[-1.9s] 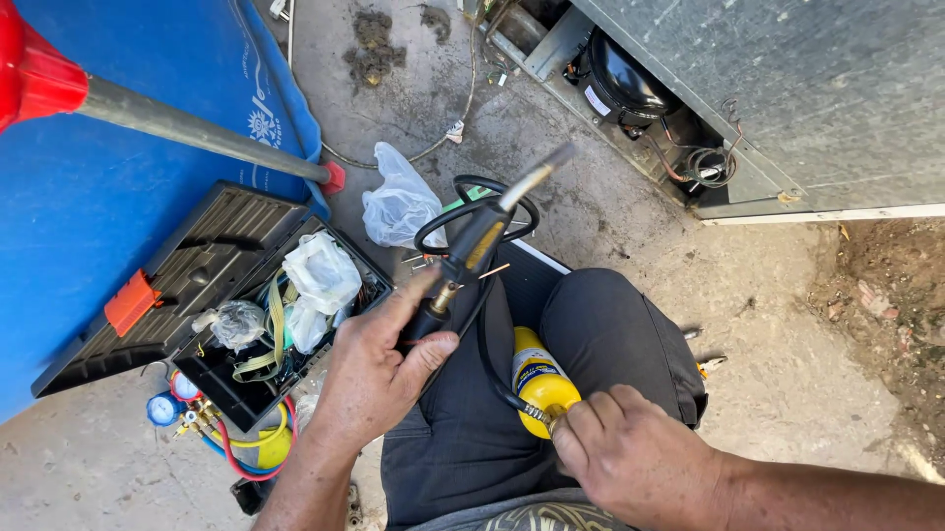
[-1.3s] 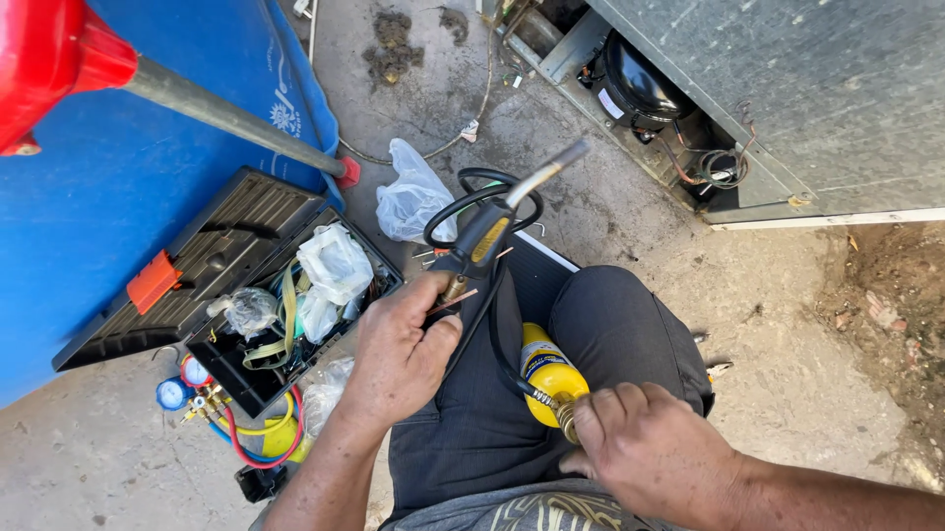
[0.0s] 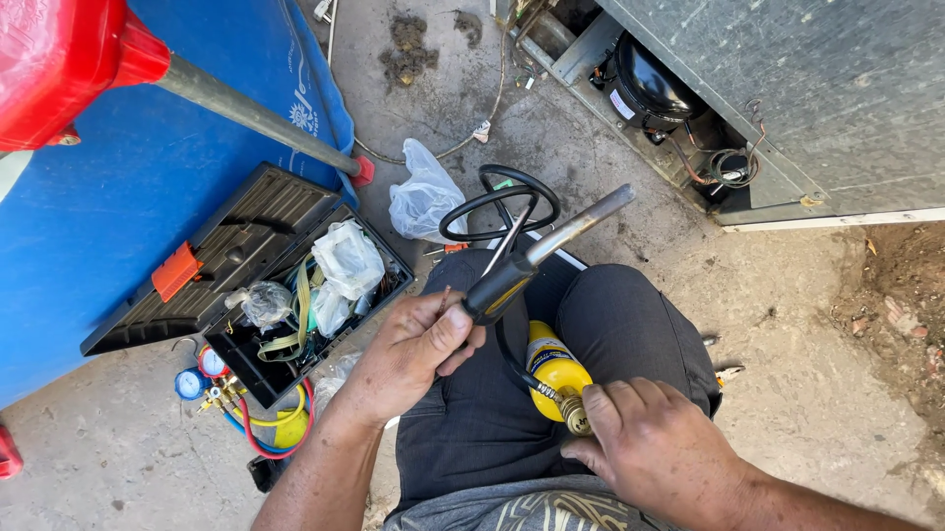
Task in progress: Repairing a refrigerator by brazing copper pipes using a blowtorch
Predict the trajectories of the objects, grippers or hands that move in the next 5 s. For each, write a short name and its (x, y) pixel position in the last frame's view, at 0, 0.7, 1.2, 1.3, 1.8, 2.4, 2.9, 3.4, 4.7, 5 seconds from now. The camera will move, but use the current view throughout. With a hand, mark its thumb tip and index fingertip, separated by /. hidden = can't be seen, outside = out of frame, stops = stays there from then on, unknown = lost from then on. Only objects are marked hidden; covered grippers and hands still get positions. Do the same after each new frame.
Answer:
black and yellow blowtorch with hose: (499, 288) (347, 322) (338, 323) (339, 323) (338, 326) (342, 319) (340, 316) (334, 317) (360, 145) (412, 158)
thin copper brazing rod: (499, 251) (443, 334) (443, 334) (443, 334) (443, 334) (443, 334) (443, 334) (443, 334) (404, 248) hidden
left hand: (465, 313)/(468, 344) (332, 362)/(391, 383) (324, 360)/(387, 379) (325, 361)/(389, 379) (323, 364)/(387, 382) (329, 358)/(395, 369) (328, 356)/(393, 368) (320, 352)/(385, 373) (353, 200)/(356, 178) (433, 257)/(411, 238)
right hand: (559, 451)/(596, 411) (565, 448)/(593, 404) (568, 441)/(594, 405) (572, 441)/(592, 400) (575, 446)/(603, 399) (565, 437)/(596, 399) (578, 434)/(581, 393) (575, 449)/(590, 386) (623, 315)/(615, 280) (477, 274)/(462, 235)

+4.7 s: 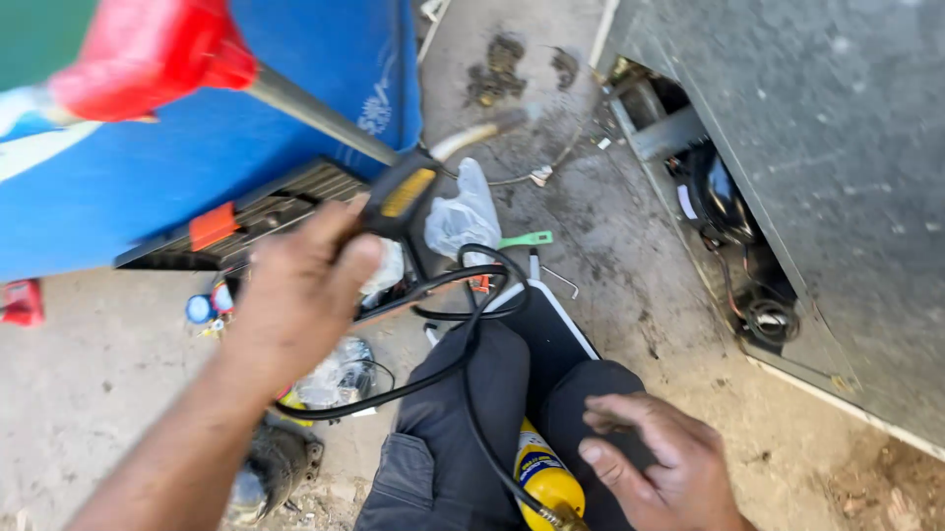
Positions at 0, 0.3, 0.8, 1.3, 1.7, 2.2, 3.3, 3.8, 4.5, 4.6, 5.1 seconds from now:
black and yellow blowtorch with hose: (399, 195) (446, 216) (461, 237) (430, 248) (388, 246) (368, 246) (436, 286) (414, 248) (567, 215) (577, 210) (618, 233)
thin copper brazing rod: (406, 299) hidden hidden hidden hidden (414, 366) hidden outside (771, 524) (757, 504) (724, 433)
left hand: (373, 246)/(385, 223) (432, 315)/(418, 291) (433, 306)/(439, 293) (414, 319)/(416, 295) (409, 316)/(408, 274) (382, 321)/(336, 253) (416, 370)/(408, 343) (405, 327)/(400, 309) (524, 238)/(518, 224) (535, 233)/(530, 219) (574, 259)/(580, 238)
right hand: (587, 442)/(595, 402) (444, 390)/(444, 347) (373, 298)/(369, 268) (346, 310)/(346, 298) (335, 317)/(339, 299) (393, 292)/(401, 288) (540, 341)/(525, 327) outside (765, 504)/(778, 520) (747, 483)/(759, 495) (721, 408)/(722, 404)

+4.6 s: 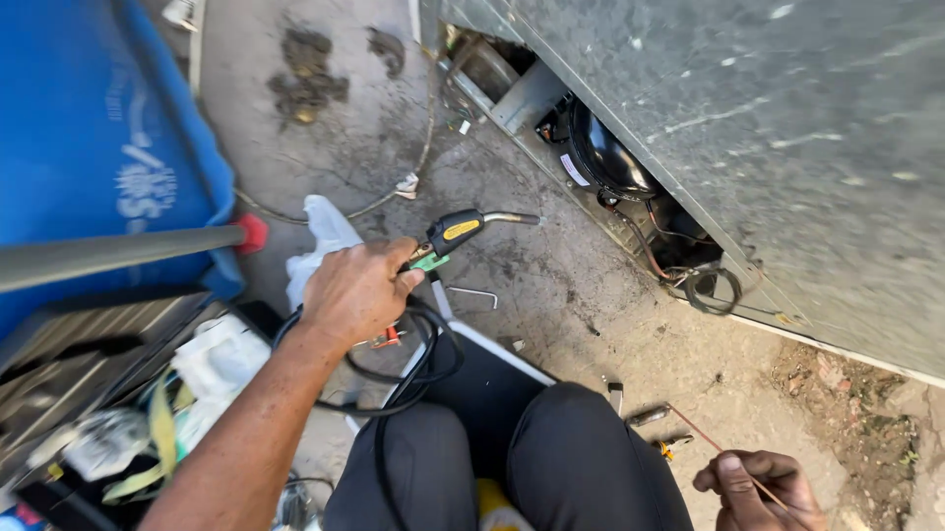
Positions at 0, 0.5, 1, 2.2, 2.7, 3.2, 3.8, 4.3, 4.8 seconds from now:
black and yellow blowtorch with hose: (455, 232) (510, 236) (531, 238) (529, 234) stops
thin copper brazing rod: (738, 468) (676, 394) (678, 354) (642, 321) (640, 318) (642, 317) (643, 315) (645, 318) (647, 322)
left hand: (416, 279)/(403, 262) (473, 285)/(471, 257) (483, 284)/(485, 257) (482, 282)/(484, 253) (482, 283)/(484, 253) (481, 281)/(484, 254) stops
right hand: (729, 463)/(744, 472) (678, 393)/(678, 388) (663, 345)/(673, 345) (636, 301)/(635, 298) (633, 296)/(632, 296) (636, 296)/(638, 298) (637, 297)/(637, 296) (636, 300)/(639, 298) (639, 306)/(641, 302)

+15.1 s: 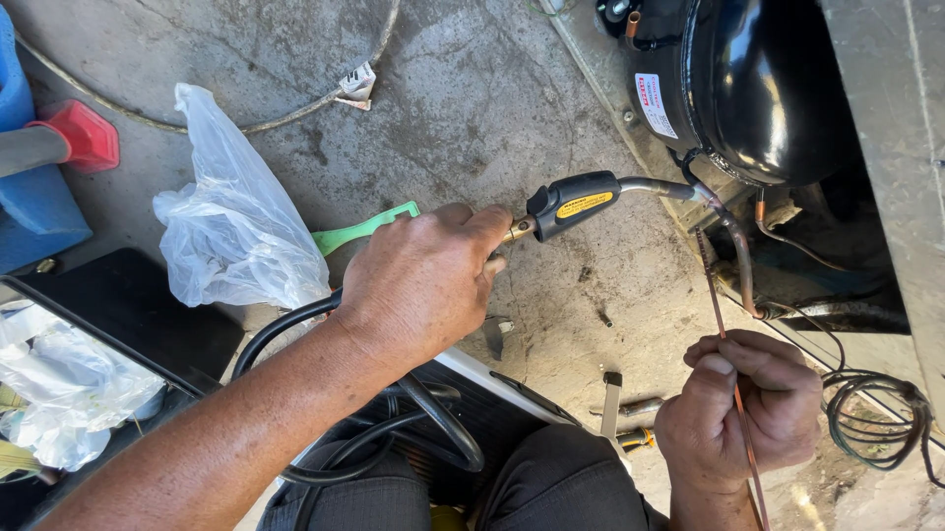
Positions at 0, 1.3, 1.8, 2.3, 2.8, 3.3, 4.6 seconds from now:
thin copper brazing rod: (735, 383) (761, 375) (762, 378) (758, 394) (765, 392) (763, 382) (771, 378)
right hand: (719, 367)/(729, 358) (749, 362)/(755, 344) (755, 339)/(756, 335) (755, 340)/(748, 329) (755, 341)/(750, 335) (757, 339)/(756, 341) (761, 347)/(764, 348)

